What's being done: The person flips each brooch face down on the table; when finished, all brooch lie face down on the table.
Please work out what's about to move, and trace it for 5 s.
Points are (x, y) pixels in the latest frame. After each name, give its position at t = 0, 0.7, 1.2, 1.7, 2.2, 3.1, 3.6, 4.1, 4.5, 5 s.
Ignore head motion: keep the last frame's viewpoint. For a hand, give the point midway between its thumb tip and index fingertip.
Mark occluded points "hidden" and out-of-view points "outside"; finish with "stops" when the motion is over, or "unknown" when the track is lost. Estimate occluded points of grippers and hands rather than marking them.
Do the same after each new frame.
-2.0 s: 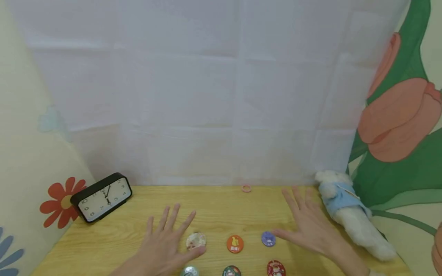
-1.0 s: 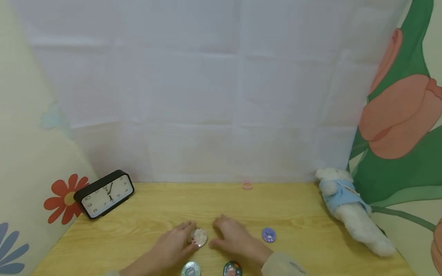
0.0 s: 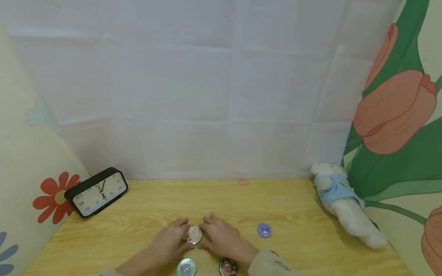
cream round brooch with silver back: (194, 235) (195, 227) (195, 216) (195, 214) (194, 214) (192, 219) (192, 220) (193, 219) (193, 221) (195, 227)
left hand: (179, 237) (180, 226) (180, 216) (180, 212) (179, 213) (178, 214) (179, 217) (178, 217) (179, 220) (182, 224)
right hand: (185, 234) (184, 225) (184, 213) (184, 211) (183, 212) (182, 216) (182, 215) (181, 216) (182, 218) (183, 223)

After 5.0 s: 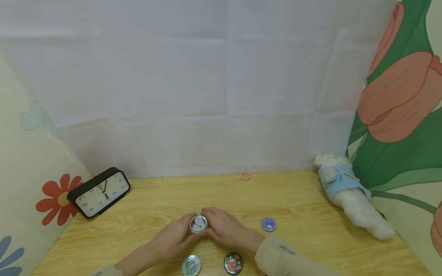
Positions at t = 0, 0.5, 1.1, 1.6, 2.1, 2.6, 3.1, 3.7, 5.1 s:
orange round brooch with white back: hidden hidden hidden hidden (234, 230) (234, 230) (235, 229) (235, 230) (231, 198)
left hand: (185, 221) (186, 225) (187, 225) (197, 220) (217, 221) (213, 227) (219, 228) (219, 226) (217, 197)
right hand: (187, 221) (188, 224) (190, 224) (201, 219) (216, 220) (218, 225) (225, 226) (223, 227) (221, 195)

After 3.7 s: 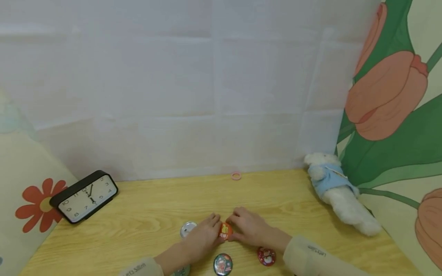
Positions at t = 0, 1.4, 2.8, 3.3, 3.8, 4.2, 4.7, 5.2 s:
orange round brooch with white back: (225, 231) (220, 198) (223, 196) (221, 200) (220, 202) (220, 208) (219, 215) (222, 226)
left hand: (209, 228) (206, 198) (204, 196) (204, 198) (204, 202) (203, 207) (205, 214) (208, 224)
right hand: (213, 229) (210, 197) (212, 194) (210, 195) (208, 195) (207, 206) (207, 213) (207, 223)

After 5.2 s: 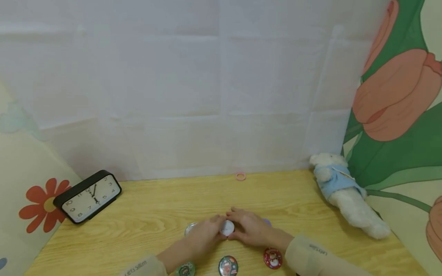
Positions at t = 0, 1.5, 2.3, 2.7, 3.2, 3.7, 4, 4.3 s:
small purple brooch with white back: (267, 223) (267, 223) (263, 227) (261, 225) (261, 226) (258, 211) (257, 205) (255, 203)
left hand: (213, 226) (243, 223) (246, 225) (244, 223) (244, 223) (241, 208) (238, 203) (238, 202)
right hand: (212, 224) (249, 223) (249, 223) (247, 222) (245, 222) (244, 209) (243, 202) (243, 201)

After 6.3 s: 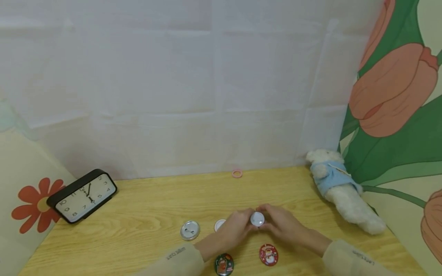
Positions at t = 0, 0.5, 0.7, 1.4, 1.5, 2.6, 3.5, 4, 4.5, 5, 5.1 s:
mint green brooch with white back: hidden hidden hidden (181, 271) (181, 271) (181, 271) (183, 269) (186, 270) (187, 268) (188, 255) (188, 253)
left hand: (242, 220) (244, 224) (244, 223) (223, 219) (210, 223) (169, 262) (170, 267) (172, 267) (174, 263) (174, 250) (173, 248)
right hand: (243, 216) (245, 222) (245, 222) (239, 218) (229, 219) (182, 256) (177, 265) (177, 265) (177, 263) (177, 250) (177, 248)

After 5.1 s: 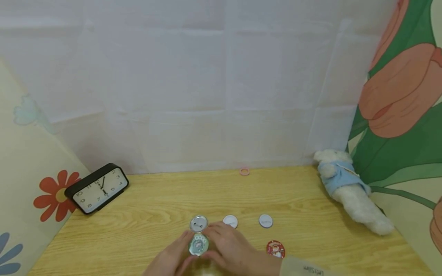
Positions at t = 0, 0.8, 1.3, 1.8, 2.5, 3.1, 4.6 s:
mint green brooch with white back: (198, 245) (199, 241) (197, 243) (198, 251) (198, 260) (196, 262) (195, 263)
left hand: (183, 241) (181, 240) (182, 242) (184, 250) (184, 260) (181, 261) (224, 256)
right hand: (187, 240) (191, 243) (184, 236) (184, 247) (185, 258) (184, 257) (230, 255)

